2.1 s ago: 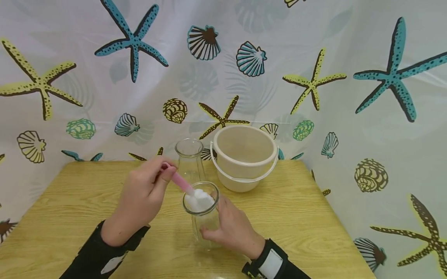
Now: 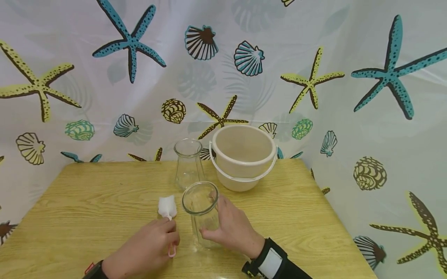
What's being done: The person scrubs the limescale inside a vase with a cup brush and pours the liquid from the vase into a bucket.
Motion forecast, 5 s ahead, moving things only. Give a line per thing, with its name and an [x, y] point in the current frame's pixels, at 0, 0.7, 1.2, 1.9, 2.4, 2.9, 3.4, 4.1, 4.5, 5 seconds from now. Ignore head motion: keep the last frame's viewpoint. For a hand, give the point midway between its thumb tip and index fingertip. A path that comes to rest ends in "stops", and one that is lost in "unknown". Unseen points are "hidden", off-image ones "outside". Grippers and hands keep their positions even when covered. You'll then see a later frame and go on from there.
clear glass vase: [203, 215] [203, 215] [202, 216] [201, 207] [209, 179] [210, 156] [217, 148] [219, 148] [200, 149] [173, 152]
left hand: [178, 242] [183, 244] [205, 212] [208, 204] [207, 176] [210, 152] [217, 146] [217, 147] [202, 145] [171, 151]
right hand: [208, 207] [209, 207] [208, 207] [204, 199] [208, 167] [216, 146] [219, 139] [220, 141] [207, 139] [175, 141]

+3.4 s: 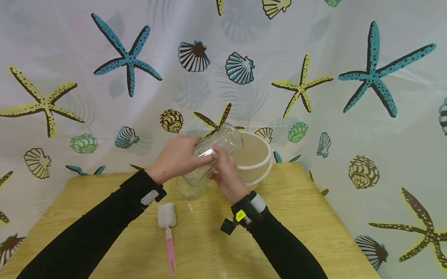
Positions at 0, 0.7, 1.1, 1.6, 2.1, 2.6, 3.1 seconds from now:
clear glass vase: [212, 153] [213, 153] [195, 155] [170, 159] [151, 163] [147, 170] hidden
left hand: [211, 151] [211, 152] [197, 151] [168, 158] [151, 165] [148, 171] unknown
right hand: [214, 144] [214, 146] [202, 145] [172, 148] [154, 158] [151, 166] unknown

